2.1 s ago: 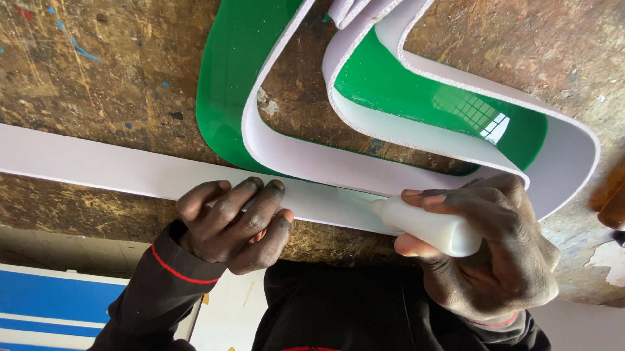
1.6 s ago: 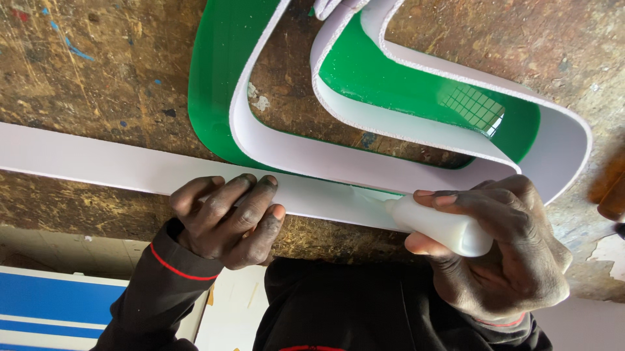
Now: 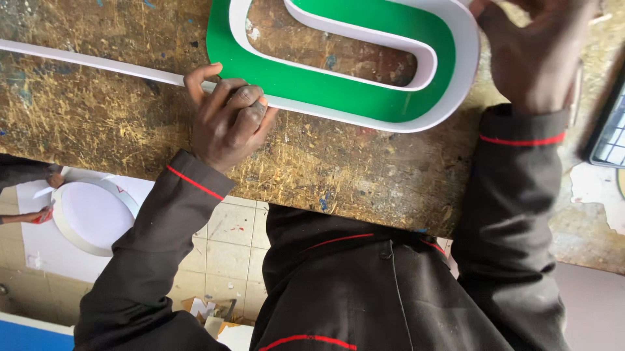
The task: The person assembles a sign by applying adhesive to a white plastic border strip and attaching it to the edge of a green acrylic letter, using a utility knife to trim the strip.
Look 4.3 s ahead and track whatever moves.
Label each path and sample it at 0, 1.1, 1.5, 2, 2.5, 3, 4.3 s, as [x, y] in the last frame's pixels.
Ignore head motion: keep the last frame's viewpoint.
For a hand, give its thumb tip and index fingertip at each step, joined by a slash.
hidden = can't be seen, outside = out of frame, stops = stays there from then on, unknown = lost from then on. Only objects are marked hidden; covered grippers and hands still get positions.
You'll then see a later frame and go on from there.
brown spray bottle: hidden [441, 131] [392, 121] [531, 70] stops
green acrylic letter: [332, 44] [332, 44] [332, 44] [332, 44] [332, 44] [332, 44] outside
long white plastic border strip: [186, 81] [182, 73] [175, 68] [180, 63] [182, 62] [180, 70] [198, 72]
left hand: [274, 94]/[261, 109] [273, 97]/[267, 101] [270, 97]/[266, 106] [264, 98]/[267, 99] [268, 91]/[268, 103] [270, 90]/[265, 107] [282, 96]/[274, 102]
right hand: [467, 3]/outside [452, 130]/[427, 112] [371, 93]/[395, 119] [563, 29]/[564, 42] [356, 106]/[357, 114] [348, 115]/[360, 116] [451, 91]/[503, 42]

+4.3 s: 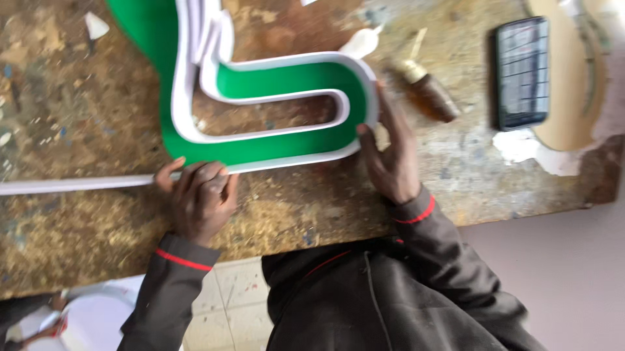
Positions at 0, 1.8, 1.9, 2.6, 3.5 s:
green acrylic letter: [249, 83] [243, 117] stops
long white plastic border strip: [156, 179] [182, 175] [182, 172] [183, 165] [183, 181]
left hand: [233, 169]/[227, 177] [247, 136]/[251, 137] [245, 134]/[251, 137] [256, 137]/[260, 138] [251, 135]/[250, 141]
right hand: [360, 123]/[378, 80] [303, 112]/[306, 108] [305, 113]/[306, 112] [305, 113]/[301, 115] [298, 114]/[301, 113]

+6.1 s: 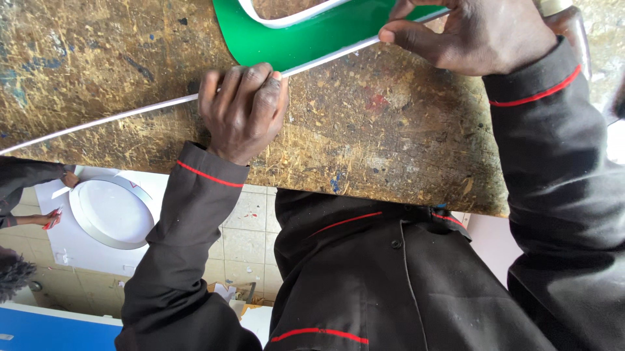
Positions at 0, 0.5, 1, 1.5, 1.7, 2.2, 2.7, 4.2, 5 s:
white glue bottle: hidden hidden outside outside outside outside [483, 122] [337, 25] [417, 150]
red utility knife: hidden hidden hidden outside outside outside outside outside [562, 18]
green acrylic letter: [308, 24] [303, 17] outside outside stops
long white plastic border strip: [190, 98] [189, 95] [223, 111] [216, 103] [218, 102] [219, 106] [254, 107] stops
left hand: [282, 71]/[276, 82] [280, 70]/[276, 86] [330, 88]/[330, 104] [326, 96]/[319, 105] [328, 100]/[322, 105] [346, 111]/[339, 111] [504, 69]/[520, 46] outside [476, 68]/outside
right hand: [382, 35]/[396, 28] [351, 56]/[349, 44] [420, 58]/[417, 57] outside outside outside [465, 128]/[457, 126] unknown

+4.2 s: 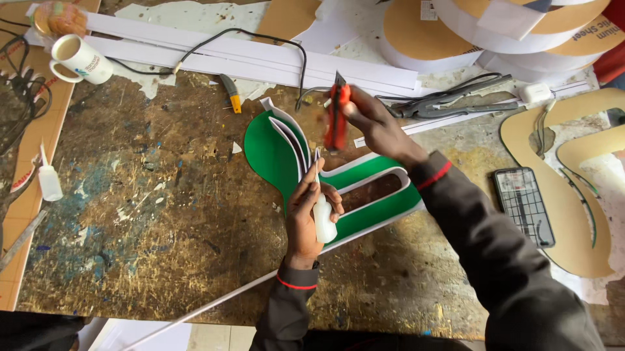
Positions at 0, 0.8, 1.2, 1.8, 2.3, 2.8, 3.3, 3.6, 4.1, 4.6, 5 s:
white glue bottle: [323, 218] [367, 269] [388, 279] [410, 253] [423, 278] [424, 275] [423, 271] [406, 263] [380, 259] [381, 263] [375, 258]
red utility knife: [337, 115] [402, 214] [428, 219] [443, 192] [485, 184] [467, 212] [459, 206] [459, 195] [474, 194] [434, 219] [433, 238]
left hand: [318, 186]/[320, 160] [371, 231]/[377, 194] [396, 239]/[404, 201] [422, 213]/[429, 177] [448, 243]/[442, 185] [438, 236]/[451, 197] [435, 234]/[447, 192] [418, 225]/[421, 184] [389, 228]/[404, 200] [388, 234]/[395, 208] [378, 229]/[382, 207]
right hand: [341, 103]/[327, 109] [404, 231]/[396, 207] [430, 235]/[424, 212] [446, 202]/[445, 181] [477, 198]/[484, 169] [469, 224]/[462, 201] [463, 218]/[449, 207] [457, 207]/[465, 171] [468, 204]/[466, 184] [435, 225]/[434, 198] [439, 252]/[431, 227]

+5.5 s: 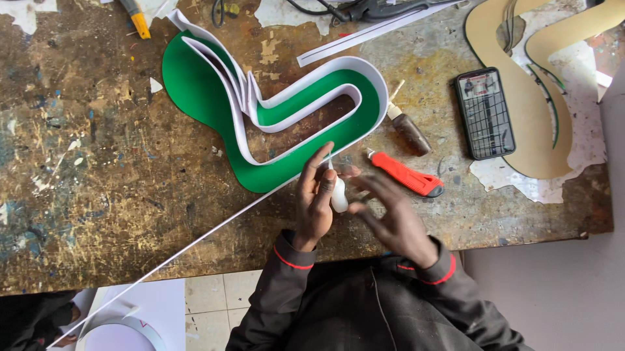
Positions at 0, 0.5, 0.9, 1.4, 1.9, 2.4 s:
white glue bottle: [337, 193] [343, 190] [334, 157] [338, 145] [337, 142] [294, 150]
long white plastic border strip: [234, 215] [197, 240] [188, 223] [204, 233] [203, 225] [198, 211]
left hand: [328, 173]/[329, 144] [261, 213]/[256, 193] [239, 211]/[258, 195] [265, 202]/[268, 194] [257, 200]/[261, 194] [254, 192]/[259, 186]
right hand: [349, 206]/[347, 175] [335, 200]/[332, 179] [327, 167]/[328, 147] [331, 154]/[330, 128] [333, 148]/[344, 133] [283, 154]/[299, 144]

